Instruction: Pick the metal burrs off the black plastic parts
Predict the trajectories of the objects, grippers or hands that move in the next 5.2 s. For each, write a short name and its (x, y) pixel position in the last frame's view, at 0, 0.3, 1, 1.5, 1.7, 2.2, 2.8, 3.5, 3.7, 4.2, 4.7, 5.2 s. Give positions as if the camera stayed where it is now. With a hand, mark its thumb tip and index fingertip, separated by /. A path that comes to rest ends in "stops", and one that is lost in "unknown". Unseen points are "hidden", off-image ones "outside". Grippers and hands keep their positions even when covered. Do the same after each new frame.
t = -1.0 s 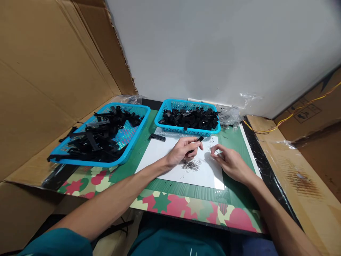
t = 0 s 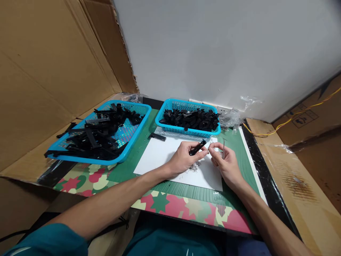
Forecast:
long black plastic part: (198, 147) (198, 147) (205, 147) (205, 149) (207, 151) (207, 152) (211, 159) (212, 165) (213, 166) (216, 158) (208, 154) (207, 156)
metal pick with plastic-wrapped handle: (223, 153) (225, 154) (233, 149) (233, 152) (233, 154) (230, 156) (234, 158) (232, 163) (233, 164) (235, 159) (241, 154) (222, 157)
left hand: (210, 151)/(207, 155) (210, 151)/(208, 151) (211, 154)/(211, 152) (207, 149)/(209, 146) (211, 150)/(212, 156) (213, 151)/(212, 157) (210, 147)/(207, 152) (213, 151)/(212, 157) (214, 151)/(212, 157) (214, 154)/(210, 151) (207, 158)/(206, 156) (207, 161)/(206, 158)
right hand: (209, 148)/(209, 151) (211, 149)/(211, 152) (219, 145)/(221, 150) (217, 148)/(217, 151) (216, 151)/(215, 152) (212, 152)/(212, 153) (215, 154)/(215, 155) (215, 156)/(214, 157) (215, 156)/(213, 156) (217, 157)/(212, 151) (237, 142)/(226, 163) (222, 144)/(217, 154)

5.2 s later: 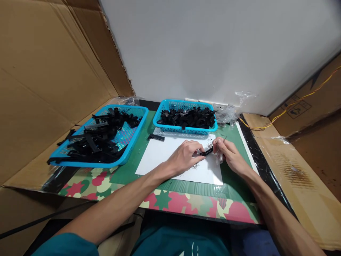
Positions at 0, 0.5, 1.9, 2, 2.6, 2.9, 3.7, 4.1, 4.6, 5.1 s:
metal pick with plastic-wrapped handle: (220, 152) (216, 152) (215, 146) (214, 145) (213, 144) (212, 145) (211, 147) (210, 145) stops
right hand: (218, 139)/(215, 150) (214, 145)/(215, 150) (217, 142)/(217, 151) (215, 142)/(214, 150) (213, 141)/(213, 150) (212, 141)/(212, 150) (211, 143)/(212, 154) (208, 143)/(210, 154) (211, 141)/(211, 152) (213, 140)/(212, 151)

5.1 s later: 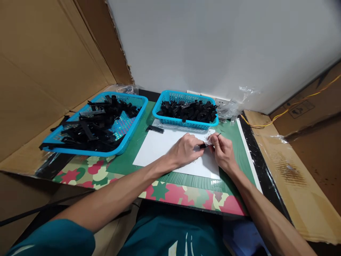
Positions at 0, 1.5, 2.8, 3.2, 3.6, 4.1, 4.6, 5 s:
long black plastic part: (201, 146) (200, 133) (202, 134) (197, 132) (200, 132) (200, 134) stops
metal pick with plastic-wrapped handle: (213, 139) (209, 151) (222, 144) (211, 153) (222, 140) (223, 139) (221, 143) (219, 144)
left hand: (203, 149)/(203, 150) (201, 140)/(202, 142) (207, 139)/(204, 145) (200, 137)/(199, 141) (202, 138)/(206, 141) (203, 140)/(206, 144) (206, 139)/(204, 144) (205, 142)/(203, 147)
right hand: (213, 135)/(211, 145) (203, 155)/(202, 157) (208, 143)/(204, 143) (200, 154)/(200, 159) (212, 140)/(214, 143) (211, 141)/(214, 144) (206, 141)/(205, 143) (207, 142)/(206, 146)

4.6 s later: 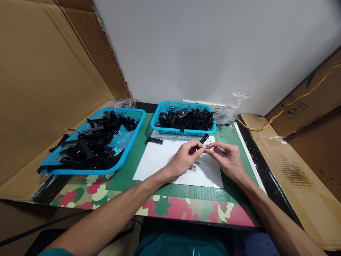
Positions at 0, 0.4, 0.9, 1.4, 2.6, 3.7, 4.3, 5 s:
long black plastic part: (201, 142) (201, 144) (203, 148) (205, 155) (204, 156) (204, 156) (203, 155) (202, 154)
metal pick with plastic-wrapped handle: (222, 151) (219, 152) (225, 151) (222, 151) (220, 153) (219, 153) (229, 145) (223, 152)
left hand: (206, 148)/(205, 153) (205, 151)/(204, 156) (206, 154)/(211, 150) (203, 159)/(209, 157) (206, 160)/(211, 157) (206, 161)/(211, 155) (204, 158)/(209, 154) (205, 157)/(209, 156)
right hand: (207, 150)/(206, 152) (208, 151)/(207, 154) (213, 152)/(213, 154) (213, 154)/(213, 158) (214, 155)/(213, 159) (213, 155)/(215, 160) (222, 142)/(215, 147) (219, 156)/(218, 154)

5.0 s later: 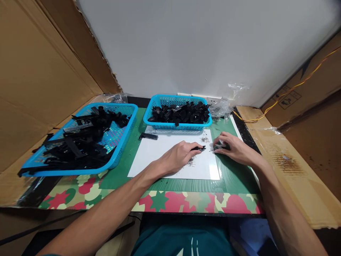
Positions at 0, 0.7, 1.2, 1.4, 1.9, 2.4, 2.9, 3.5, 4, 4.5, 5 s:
long black plastic part: (197, 148) (197, 148) (198, 149) (198, 149) (198, 148) (197, 144) (200, 142) (165, 99) (171, 104) hidden hidden
metal pick with plastic-wrapped handle: (218, 146) (222, 135) (218, 136) (218, 137) (219, 138) (226, 136) (235, 142) (236, 139) (240, 140) (232, 147) (232, 147)
left hand: (200, 151)/(204, 150) (201, 151)/(204, 149) (201, 152)/(206, 149) (201, 153)/(206, 149) (201, 151)/(206, 149) (201, 148)/(204, 143) (199, 149)/(201, 137) (171, 99)/(172, 97) (175, 106)/(176, 103) (99, 122)/(97, 122) (98, 134)/(92, 131)
right hand: (215, 149)/(214, 148) (217, 136)/(219, 141) (212, 137)/(212, 142) (211, 137)/(212, 142) (210, 138)/(212, 144) (218, 133)/(223, 140) (216, 140)/(218, 140) (218, 136)/(219, 137) (223, 133)/(218, 134) (216, 148)/(217, 130) (232, 131)/(227, 134)

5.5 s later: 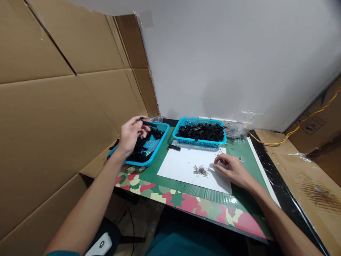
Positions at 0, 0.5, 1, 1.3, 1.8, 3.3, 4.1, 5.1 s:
long black plastic part: (148, 124) (208, 149) (211, 151) (211, 152) (211, 154) (215, 163) (213, 164) (210, 152)
left hand: (144, 121)/(147, 119) (210, 146)/(208, 146) (212, 153)/(209, 152) (213, 155)/(214, 158) (214, 156)/(214, 159) (210, 166)/(217, 164) (215, 166)/(218, 165) (208, 157)/(207, 159)
right hand: (215, 164)/(216, 166) (213, 166)/(211, 168) (221, 152)/(221, 155) (217, 154)/(218, 158) (216, 156)/(215, 158) (224, 165)/(224, 168) (220, 160)/(226, 166) (216, 161)/(214, 162)

